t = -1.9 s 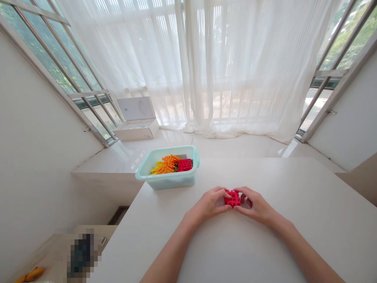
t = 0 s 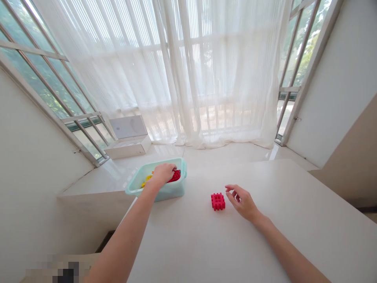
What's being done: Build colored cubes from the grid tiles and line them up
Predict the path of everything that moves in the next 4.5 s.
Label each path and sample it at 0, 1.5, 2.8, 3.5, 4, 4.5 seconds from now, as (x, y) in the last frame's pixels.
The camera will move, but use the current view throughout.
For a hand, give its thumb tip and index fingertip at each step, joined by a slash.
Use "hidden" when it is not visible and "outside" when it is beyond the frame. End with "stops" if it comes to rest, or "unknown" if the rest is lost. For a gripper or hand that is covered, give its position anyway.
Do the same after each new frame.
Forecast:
right hand: (229, 193)/(225, 190) (225, 193)/(226, 194) (223, 206)/(220, 195) stops

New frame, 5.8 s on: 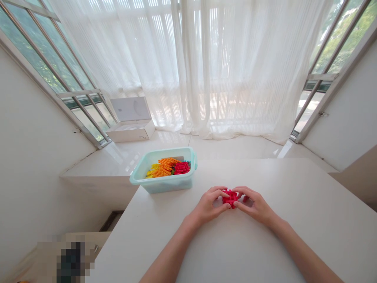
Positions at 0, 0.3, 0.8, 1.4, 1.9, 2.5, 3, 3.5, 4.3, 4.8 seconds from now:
red grid tile: hidden hidden hidden (185, 162) (227, 184) (234, 194) (233, 194) (231, 197) stops
left hand: (231, 206)/(231, 200) (231, 207)/(230, 195) (195, 166)/(196, 163) (184, 161)/(186, 162) (217, 189)/(223, 187) (233, 207)/(233, 196) (231, 205)/(232, 193) (229, 204)/(232, 200) (232, 208)/(231, 200) (232, 209)/(230, 203)
right hand: (236, 202)/(232, 193) (236, 202)/(232, 191) (245, 189)/(237, 187) (243, 189)/(237, 189) (247, 187)/(237, 191) (241, 192)/(237, 189) (240, 194)/(237, 189) (235, 202)/(231, 193) stops

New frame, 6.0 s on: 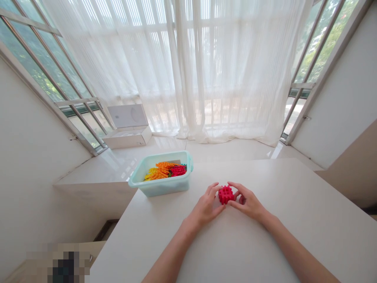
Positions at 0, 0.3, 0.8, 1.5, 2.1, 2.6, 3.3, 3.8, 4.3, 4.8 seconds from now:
red grid tile: hidden hidden hidden (196, 161) (227, 192) (229, 192) (225, 191) stops
left hand: (224, 206)/(224, 189) (198, 174)/(197, 167) unknown
right hand: (230, 201)/(228, 185) (236, 190)/(233, 185) (238, 187)/(234, 189) (237, 188)/(234, 191) (231, 201)/(228, 187) (234, 199)/(231, 184) (233, 196)/(230, 184) (232, 199)/(229, 191) (232, 199)/(229, 193) (231, 201)/(228, 194)

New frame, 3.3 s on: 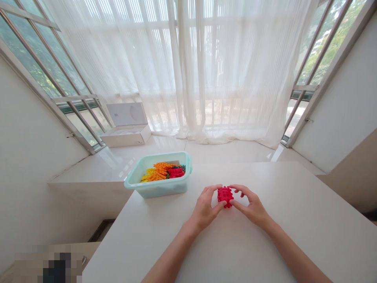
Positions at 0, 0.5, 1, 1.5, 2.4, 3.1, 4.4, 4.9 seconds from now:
left hand: (223, 202)/(223, 188) (225, 205)/(226, 197) (227, 206)/(228, 198) (228, 208)/(228, 200) (228, 210)/(228, 201) (228, 209)/(227, 200) (227, 212)/(224, 193) (186, 165)/(191, 164)
right hand: (232, 200)/(230, 188) (231, 203)/(228, 195) (231, 203)/(228, 196) (231, 205)/(228, 198) (232, 206)/(228, 198) (231, 205)/(228, 194) (230, 210)/(228, 193) (240, 188)/(233, 185)

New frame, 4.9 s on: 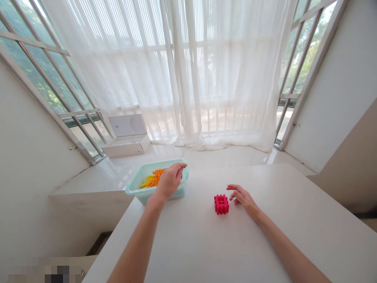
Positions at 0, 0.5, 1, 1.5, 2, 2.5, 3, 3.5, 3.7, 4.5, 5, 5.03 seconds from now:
red grid tile: hidden hidden (217, 186) (224, 198) (222, 201) stops
right hand: (234, 191)/(228, 189) (232, 191)/(227, 191) (230, 199)/(227, 186) (227, 207)/(224, 192) (229, 204)/(226, 195) (230, 206)/(226, 200) (229, 207)/(226, 198) (228, 210)/(223, 196) (228, 209)/(223, 197) (227, 205)/(224, 196) stops

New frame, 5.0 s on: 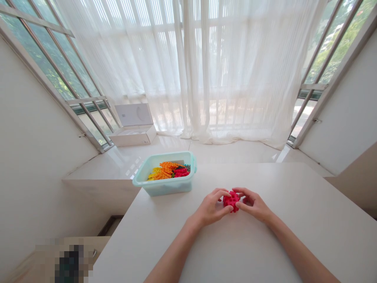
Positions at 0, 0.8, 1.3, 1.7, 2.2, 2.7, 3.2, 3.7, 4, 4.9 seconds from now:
red grid tile: hidden (180, 169) (185, 158) (232, 193) (235, 197) (233, 198) stops
left hand: (233, 209)/(233, 197) (185, 171)/(180, 173) (184, 162)/(185, 163) (226, 201)/(233, 195) (232, 206)/(234, 194) (231, 206)/(232, 196) (232, 209)/(231, 199) (233, 211)/(231, 199) (233, 211)/(233, 199) (231, 211)/(231, 202)
right hand: (237, 202)/(233, 191) (244, 190)/(236, 189) (243, 191)/(236, 189) (238, 206)/(236, 186) (241, 205)/(237, 190) (239, 204)/(234, 191) (239, 205)/(233, 192) (239, 205)/(234, 192) (240, 205)/(234, 191) (238, 207)/(233, 194)

